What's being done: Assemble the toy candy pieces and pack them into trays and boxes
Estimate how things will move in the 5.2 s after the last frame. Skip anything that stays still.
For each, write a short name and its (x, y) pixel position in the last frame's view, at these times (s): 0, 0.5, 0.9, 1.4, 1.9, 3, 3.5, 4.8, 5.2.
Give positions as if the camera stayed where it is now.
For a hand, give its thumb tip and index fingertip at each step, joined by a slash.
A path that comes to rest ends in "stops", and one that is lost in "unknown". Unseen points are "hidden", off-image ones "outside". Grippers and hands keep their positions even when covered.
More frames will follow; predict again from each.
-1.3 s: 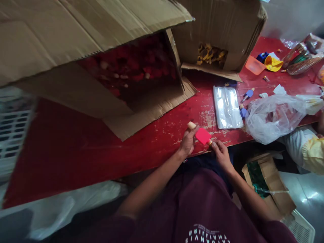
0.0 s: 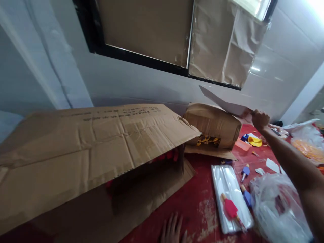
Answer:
white printed display box: (228, 106) outside (281, 239) (174, 239) outside outside outside outside outside
left hand: (181, 232)/(181, 218) outside/(295, 192) outside outside outside outside outside outside outside

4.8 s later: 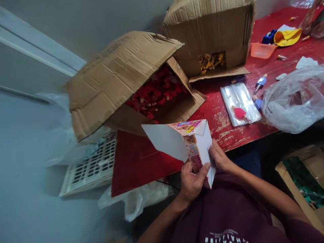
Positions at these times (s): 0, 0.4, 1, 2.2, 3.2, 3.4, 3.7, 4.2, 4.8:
white printed display box: (185, 144) (163, 151) (183, 130) hidden hidden (121, 113) stops
brown cardboard insert: hidden hidden hidden hidden hidden (278, 194) (279, 182) (223, 145) (208, 146)
left hand: (208, 163)/(207, 160) (212, 159)/(210, 152) (230, 165)/(233, 155) unknown
right hand: (210, 145)/(203, 144) (219, 140)/(214, 143) (232, 150)/(233, 151) unknown

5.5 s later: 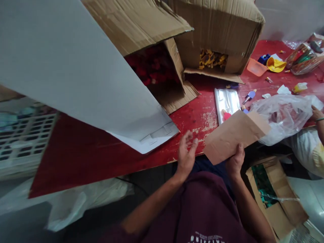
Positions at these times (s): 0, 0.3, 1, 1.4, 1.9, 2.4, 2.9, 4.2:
white printed display box: (94, 78) (94, 78) (94, 78) (94, 78) (94, 78) (94, 78) (107, 91) (190, 72)
brown cardboard insert: (235, 136) (212, 132) (192, 146) (151, 131) (155, 131) (161, 135) (163, 138) (187, 129)
left hand: (197, 138)/(192, 132) (191, 137)/(186, 135) (171, 147)/(173, 136) (126, 144)/(114, 131) (134, 142)/(128, 132) (143, 139)/(146, 134) (163, 142)/(161, 135) (194, 138)/(196, 129)
right hand: (239, 144)/(234, 139) (216, 143)/(216, 138) (209, 143)/(215, 126) (175, 124)/(164, 113) (173, 122)/(164, 116) (168, 125)/(169, 123) (167, 136)/(164, 130) unknown

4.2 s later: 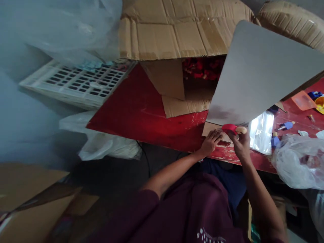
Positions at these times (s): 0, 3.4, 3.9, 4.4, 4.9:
small yellow-capped candy tube: hidden hidden hidden (281, 155) (242, 160)

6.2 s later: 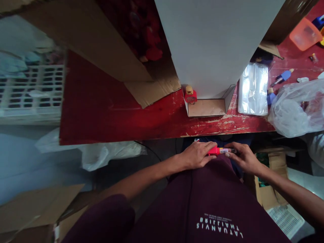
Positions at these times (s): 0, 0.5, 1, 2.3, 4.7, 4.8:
red popsicle-shaped candy toy: (213, 151) (212, 148) (210, 144) (197, 107) (191, 101) (191, 101)
small yellow-capped candy tube: (226, 151) (224, 148) (221, 145) hidden hidden hidden
red popsicle-shaped candy toy: hidden hidden hidden hidden (144, 87) (159, 106)
left hand: (215, 157)/(217, 147) (215, 155)/(214, 147) (212, 152)/(213, 143) (191, 112)/(188, 103) (153, 84)/(146, 85) (171, 106)/(159, 103)
right hand: (225, 153)/(224, 151) (225, 151)/(224, 147) (222, 148)/(222, 146) (202, 110)/(199, 104) (215, 132)/(212, 129) (215, 130)/(212, 126)

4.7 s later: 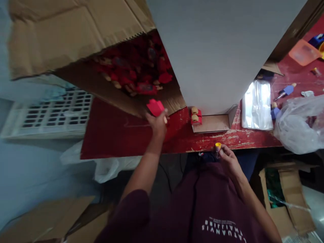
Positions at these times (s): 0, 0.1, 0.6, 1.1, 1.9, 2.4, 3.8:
red popsicle-shaped candy toy: (156, 108) (168, 124) (208, 158) (216, 171) (219, 173) (219, 176) (217, 138)
small yellow-capped candy tube: (218, 149) (219, 147) (225, 157) (232, 174) (231, 175) (232, 178) hidden
left hand: (163, 105)/(157, 106) (178, 124)/(168, 121) (211, 164)/(211, 152) (219, 178)/(217, 169) (217, 178)/(218, 169) (219, 182)/(221, 173) (193, 136)/(186, 127)
right hand: (219, 150)/(216, 146) (219, 149)/(216, 144) (224, 161)/(222, 154) (232, 178)/(229, 171) (230, 173)/(230, 181) (231, 180)/(232, 183) (215, 143)/(217, 137)

